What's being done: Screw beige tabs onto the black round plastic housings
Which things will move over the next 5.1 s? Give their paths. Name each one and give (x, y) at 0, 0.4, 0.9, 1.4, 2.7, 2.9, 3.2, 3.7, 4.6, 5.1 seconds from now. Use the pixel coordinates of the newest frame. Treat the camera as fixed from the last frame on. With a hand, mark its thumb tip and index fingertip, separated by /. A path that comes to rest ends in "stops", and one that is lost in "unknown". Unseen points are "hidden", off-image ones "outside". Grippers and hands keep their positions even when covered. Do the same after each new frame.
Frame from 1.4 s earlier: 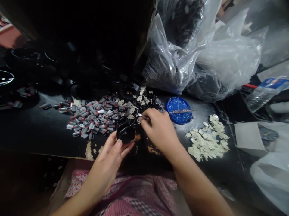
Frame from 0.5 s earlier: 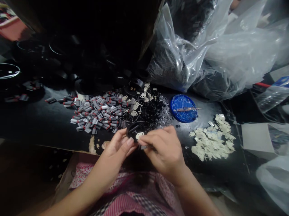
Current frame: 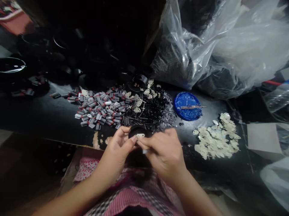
black round plastic housing: (138, 136) (73, 161) hidden hidden hidden hidden hidden hidden hidden hidden
black round plastic housing: hidden hidden (74, 76) (118, 135) (100, 127) (98, 126) (95, 125) (89, 123) (112, 121) (115, 126)
small metal screwdriver: (146, 151) (147, 157) (143, 152) (138, 138) (124, 120) (121, 120) (120, 120) (117, 119) (149, 125) (149, 129)
left hand: (140, 134)/(135, 131) (70, 162)/(72, 156) (87, 82)/(75, 65) (115, 136)/(114, 131) (100, 127)/(104, 119) (97, 125)/(100, 121) (96, 125)/(96, 115) (89, 124)/(90, 116) (113, 123)/(116, 119) (113, 126)/(116, 122)
right hand: (144, 141)/(139, 143) (127, 157)/(124, 160) (134, 150)/(130, 157) (124, 141)/(119, 133) (124, 119)/(122, 117) (122, 119)/(120, 117) (119, 118)/(120, 118) (119, 117)/(117, 116) (137, 124)/(134, 123) (137, 127)/(137, 126)

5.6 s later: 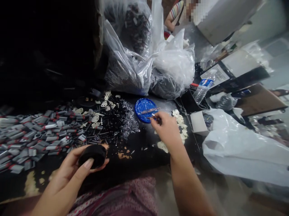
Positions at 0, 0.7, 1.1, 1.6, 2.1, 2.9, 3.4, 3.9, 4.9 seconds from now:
black round plastic housing: (93, 156) (94, 153) (96, 152) (104, 146) (101, 151) (105, 184) (95, 158) (88, 154) (93, 168)
small metal screwdriver: (156, 119) (154, 118) (158, 117) (136, 138) (133, 145) (132, 168) (127, 145) (116, 156) (118, 158)
gray insert with red tip: hidden hidden (150, 117) (119, 137) (114, 145) (116, 183) hidden hidden hidden
left hand: (95, 155)/(94, 146) (97, 152)/(94, 146) (97, 153)/(96, 146) (104, 147)/(107, 142) (98, 154)/(100, 144) (102, 177)/(107, 170) (95, 156)/(99, 149) (88, 153)/(91, 146) (91, 161)/(98, 156)
right hand: (151, 119)/(152, 120) (151, 118)/(151, 119) (152, 118)/(152, 119) (124, 137)/(126, 140) (118, 146)/(120, 148) (116, 175)/(116, 178) (121, 146)/(122, 146) (110, 154)/(103, 151) (99, 169)/(105, 167)

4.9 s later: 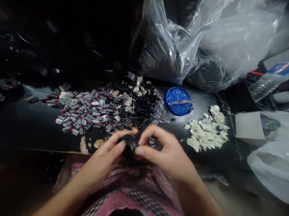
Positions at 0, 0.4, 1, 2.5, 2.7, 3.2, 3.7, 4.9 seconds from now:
black round plastic housing: (128, 146) (127, 143) (125, 142) (139, 132) (139, 134) (118, 126) (111, 123) (124, 127)
small metal screwdriver: (153, 142) (145, 151) (145, 148) (155, 144) (149, 144) (139, 117) (136, 109) (133, 141)
left hand: (126, 139)/(131, 136) (126, 137)/(130, 132) (120, 141)/(126, 137) (136, 139)/(135, 129) (140, 142)/(139, 132) (114, 131)/(116, 124) (105, 127)/(109, 120) (120, 131)/(122, 124)
right hand: (135, 148)/(140, 147) (140, 145)/(135, 145) (143, 156)/(136, 152) (147, 138)/(143, 139) (146, 138)/(143, 142) (133, 118)/(130, 118) (135, 110)/(133, 110) (134, 135)/(128, 134)

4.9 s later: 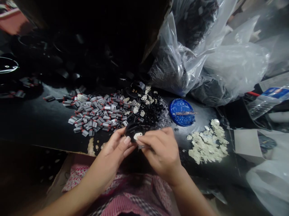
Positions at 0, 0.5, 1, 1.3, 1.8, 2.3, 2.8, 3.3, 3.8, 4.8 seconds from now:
black round plastic housing: (135, 132) (133, 135) (110, 156) hidden hidden hidden hidden hidden hidden hidden
black round plastic housing: hidden hidden hidden hidden (69, 81) (111, 145) (98, 133) (100, 134) (102, 129) (96, 131)
small metal screwdriver: (143, 146) (142, 150) (137, 168) (133, 149) (135, 154) (132, 147) (129, 124) (128, 123) (130, 122) (125, 121)
beige tab: (138, 136) (137, 138) (113, 159) hidden hidden hidden hidden hidden hidden hidden
left hand: (131, 136)/(132, 129) (134, 140)/(131, 135) (104, 155)/(104, 151) (20, 159)/(16, 146) (74, 85)/(67, 76) (108, 143)/(111, 133) (97, 132)/(99, 125) (98, 133)/(100, 126) (100, 127)/(101, 121) (97, 130)/(99, 123)
right hand: (143, 141)/(138, 139) (141, 143)/(137, 142) (127, 161)/(121, 161) (121, 147)/(116, 153) (125, 153)/(121, 160) (118, 146)/(115, 138) (125, 123)/(126, 123) (127, 122)/(126, 121) (128, 123)/(127, 122) (126, 123)/(121, 119)

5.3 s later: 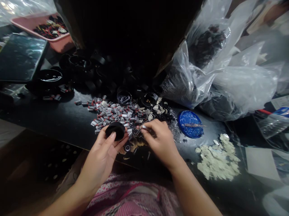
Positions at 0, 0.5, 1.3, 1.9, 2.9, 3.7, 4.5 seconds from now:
black round plastic housing: (115, 131) (124, 131) (144, 141) (146, 142) hidden (157, 145) (148, 148)
small metal screwdriver: (149, 130) (146, 125) (177, 144) (194, 127) (206, 137) (184, 151) (165, 145)
gray insert with red tip: hidden hidden (164, 140) (187, 125) (189, 130) (169, 145) hidden
left hand: (115, 131)/(117, 126) (125, 130)/(125, 123) (145, 140)/(142, 134) (150, 141)/(143, 134) unknown
right hand: (143, 130)/(141, 130) (146, 125)/(144, 124) (172, 139)/(173, 140) (191, 126)/(191, 127) (193, 131)/(192, 133) (173, 148)/(171, 147) (162, 143)/(161, 141)

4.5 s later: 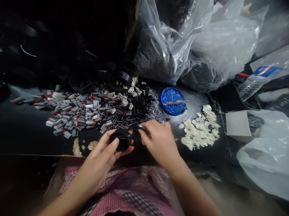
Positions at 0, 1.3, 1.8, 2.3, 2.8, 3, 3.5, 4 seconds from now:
black round plastic housing: (120, 139) (125, 144) (125, 146) (119, 142) (122, 140) (123, 139) (127, 131) (130, 129)
small metal screwdriver: (144, 130) (149, 145) (142, 152) (136, 145) (158, 131) (155, 126) (152, 135) (152, 139)
left hand: (119, 136)/(123, 132) (123, 138)/(126, 133) (125, 141)/(128, 137) (117, 137)/(120, 134) unknown
right hand: (141, 129)/(140, 127) (135, 144)/(135, 144) (138, 148)/(134, 147) (137, 156)/(129, 146) (152, 136)/(149, 136) (152, 126)/(152, 128) (143, 133)/(143, 135) (142, 136)/(140, 137)

